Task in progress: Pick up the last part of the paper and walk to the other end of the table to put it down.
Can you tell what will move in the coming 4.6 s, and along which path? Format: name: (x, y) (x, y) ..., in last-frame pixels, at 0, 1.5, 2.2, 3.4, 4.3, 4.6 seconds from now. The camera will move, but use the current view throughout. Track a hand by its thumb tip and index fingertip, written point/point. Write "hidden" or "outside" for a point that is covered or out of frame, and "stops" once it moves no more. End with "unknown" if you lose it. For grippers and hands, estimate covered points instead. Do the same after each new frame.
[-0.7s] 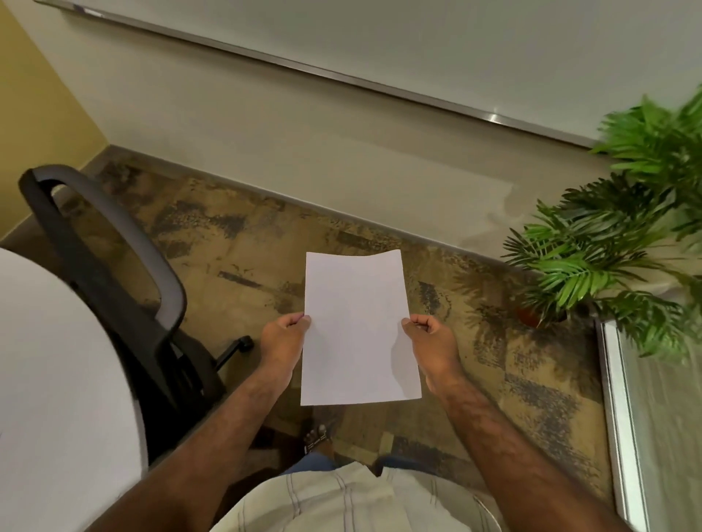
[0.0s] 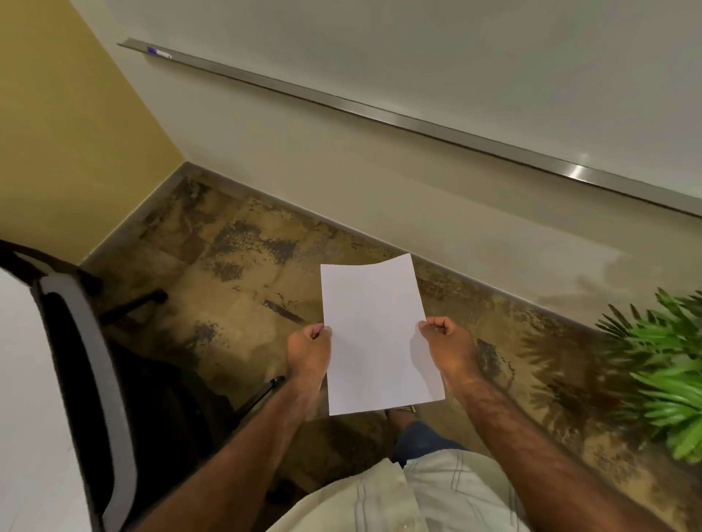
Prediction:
white sheet of paper: (378, 336) (194, 159) (109, 182) outside outside outside
left hand: (324, 323)/(330, 324) (163, 182)/(168, 178) (88, 218)/(93, 216) outside outside outside
right hand: (423, 316)/(422, 320) (212, 134)/(213, 135) (107, 149)/(112, 153) outside outside outside

